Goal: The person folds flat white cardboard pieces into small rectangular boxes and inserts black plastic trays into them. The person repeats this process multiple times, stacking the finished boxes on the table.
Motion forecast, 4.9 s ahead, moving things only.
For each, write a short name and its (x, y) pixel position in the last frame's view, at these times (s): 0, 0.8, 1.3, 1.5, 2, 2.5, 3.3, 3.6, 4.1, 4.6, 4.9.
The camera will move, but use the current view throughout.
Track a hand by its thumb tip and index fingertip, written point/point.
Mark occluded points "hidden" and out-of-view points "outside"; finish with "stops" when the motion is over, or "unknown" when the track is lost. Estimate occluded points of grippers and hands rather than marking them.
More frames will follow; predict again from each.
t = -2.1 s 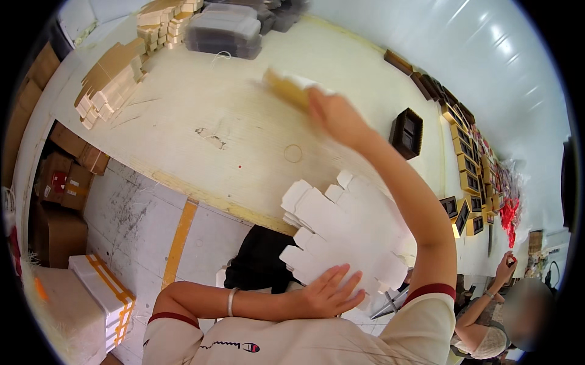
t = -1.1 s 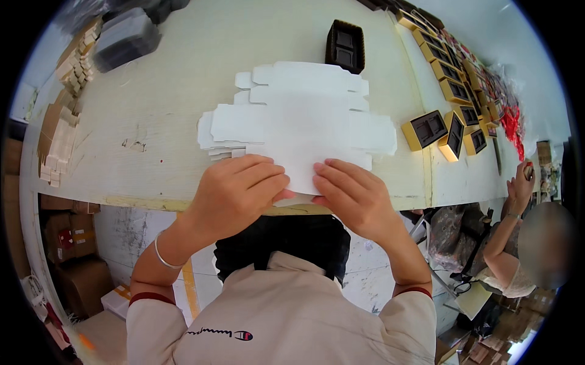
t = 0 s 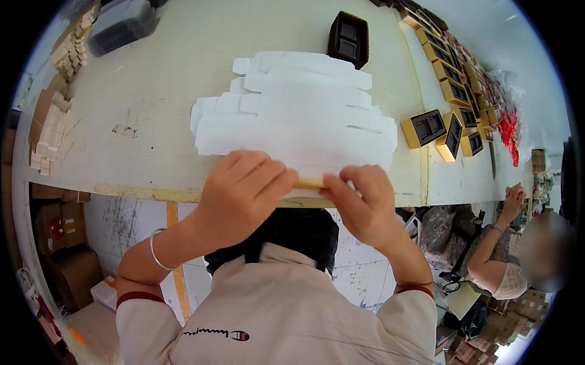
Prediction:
white and gold cardboard box blank: (296, 135) (296, 133) (296, 138) (296, 133) (302, 130) (293, 152) (288, 150) (289, 150) (292, 148) (299, 142) (299, 140)
left hand: (280, 192)/(288, 174) (286, 168)/(289, 154) (275, 192)/(283, 176) (278, 178)/(277, 169) (297, 209)/(299, 183) (273, 144)/(276, 138) (262, 200)/(274, 181) (263, 183)/(267, 171) (244, 132)/(268, 107) (244, 189)/(269, 177) (276, 203)/(284, 188)
right hand: (325, 197)/(326, 177) (323, 175)/(323, 158) (325, 203)/(323, 173) (332, 190)/(329, 173) (308, 209)/(294, 158) (326, 203)/(324, 190) (319, 206)/(323, 189) (318, 188)/(323, 181) (351, 161)/(336, 150) (313, 193)/(310, 181) (322, 192)/(335, 180)

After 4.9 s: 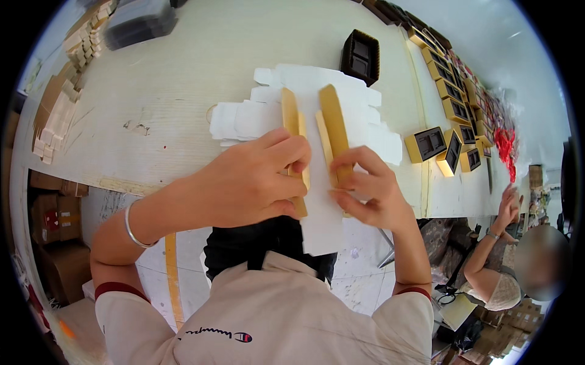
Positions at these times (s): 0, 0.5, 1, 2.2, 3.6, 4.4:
white and gold cardboard box blank: (314, 151) (309, 142) (308, 141) (307, 141) (314, 138) (316, 134)
left hand: (289, 209)/(299, 194) (316, 193)/(315, 189) (323, 201)/(315, 188) (297, 196)/(301, 194) (303, 193)/(304, 186) (309, 180)/(315, 166)
right hand: (332, 200)/(345, 189) (323, 196)/(320, 176) (334, 200)/(330, 188) (326, 201)/(323, 190) (321, 191)/(329, 187) (324, 184)/(325, 174)

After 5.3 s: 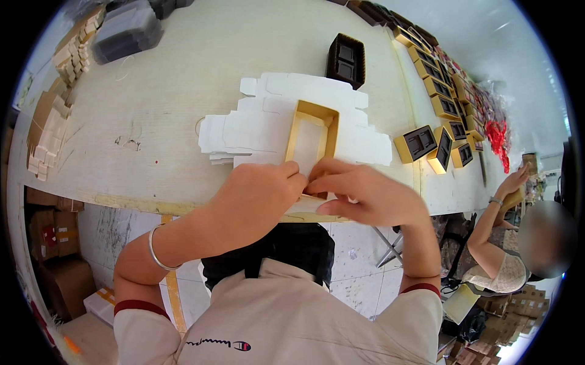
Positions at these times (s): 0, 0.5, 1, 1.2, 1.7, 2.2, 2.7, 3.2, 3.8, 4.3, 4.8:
white and gold cardboard box blank: (310, 146) (311, 157) (308, 150) (309, 158) (317, 157) (318, 160) (318, 162) (318, 163) (313, 169) (433, 104) (433, 104)
black plastic tray: (346, 59) (346, 59) (346, 59) (345, 58) (397, 38) (323, 156) (322, 156) (320, 159) (314, 162) (438, 101) (438, 101)
left hand: (290, 197)/(289, 191) (304, 210)/(287, 194) (255, 170)/(284, 141) (264, 183)/(298, 145) (300, 190)/(295, 87) (297, 176)/(312, 124) (295, 186)/(317, 136) (287, 179)/(325, 157) (288, 203)/(317, 170) unknown
right hand: (322, 200)/(316, 185) (334, 130)/(322, 120) (361, 90)/(359, 80) (354, 89)/(352, 87) (473, 68)/(451, 56) (350, 184)/(342, 147) (355, 174)/(346, 154) (360, 183)/(352, 166) (337, 197)/(337, 172) (427, 137)/(446, 106) (341, 201)/(345, 186)

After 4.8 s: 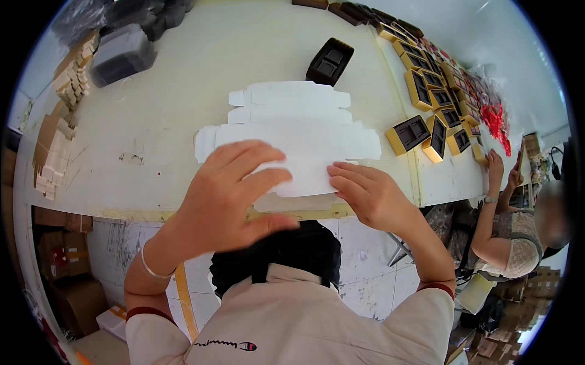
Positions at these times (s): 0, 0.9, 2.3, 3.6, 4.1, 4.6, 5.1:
white and gold cardboard box blank: (294, 146) (294, 145) (275, 150) (273, 138) (285, 175) (294, 172) (298, 167)
left hand: (295, 213)/(281, 180) (274, 189)/(281, 178) (282, 165)/(283, 154) (265, 154)/(271, 139) (274, 168)/(282, 155) (275, 221)/(276, 197) (302, 211)/(295, 202)
right hand: (335, 198)/(337, 182) (326, 190)/(324, 178) (327, 188)/(325, 180) (308, 167)/(304, 163) (335, 183)/(322, 171) (313, 212)/(316, 205) (306, 211)/(308, 200)

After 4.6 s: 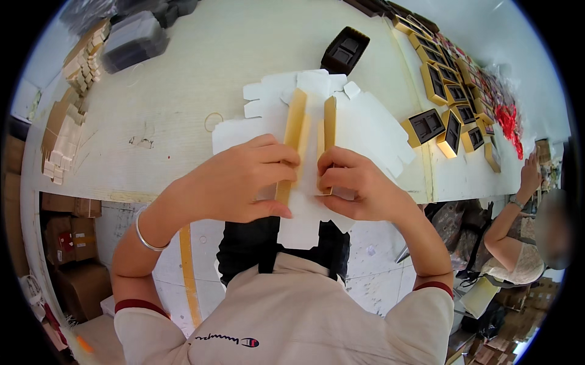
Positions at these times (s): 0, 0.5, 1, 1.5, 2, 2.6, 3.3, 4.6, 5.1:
white and gold cardboard box blank: (309, 151) (309, 145) (305, 141) (305, 134) (304, 137) (305, 154) (300, 125) (158, 159) (310, 184)
stack of flat white cardboard blanks: (320, 146) (320, 146) (320, 146) (320, 146) (320, 146) (320, 146) (309, 171) (266, 95) (210, 73)
left hand: (285, 207)/(288, 182) (314, 198)/(307, 188) (305, 186)/(295, 185) (303, 173)/(303, 157) (296, 187)/(296, 180) (281, 197)/(269, 187) (286, 149)/(298, 141) (151, 192)/(155, 190) (287, 205)/(293, 204)
right hand: (324, 201)/(328, 192) (318, 198)/(320, 187) (329, 226)/(311, 207) (319, 181)/(319, 172) (313, 195)/(315, 183) (341, 178)/(337, 157) (323, 202)/(348, 176) (276, 143)/(301, 98) (385, 132)/(376, 103)

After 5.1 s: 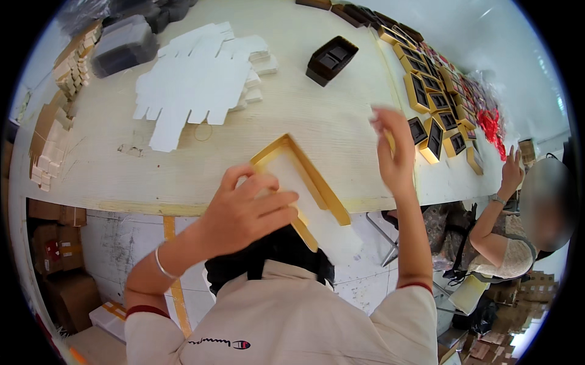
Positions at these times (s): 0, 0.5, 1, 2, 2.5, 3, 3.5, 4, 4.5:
white and gold cardboard box blank: (300, 192) (306, 180) (306, 169) (307, 166) (312, 160) (309, 164) (309, 175) stops
left hand: (278, 212)/(283, 211) (272, 213)/(288, 207) (302, 210)/(303, 201) (300, 196)/(304, 183) (307, 199)/(308, 191) (298, 203)/(301, 192) (277, 192)/(302, 150) (281, 194)/(288, 142) (288, 196)/(287, 152)
right hand: (371, 141)/(363, 113) (318, 218)/(320, 210) (312, 211)/(314, 201) (317, 203)/(319, 190) (317, 207)/(316, 188) (328, 204)/(321, 201) (334, 204)/(333, 193) (328, 189)/(325, 152) (288, 163)/(284, 154)

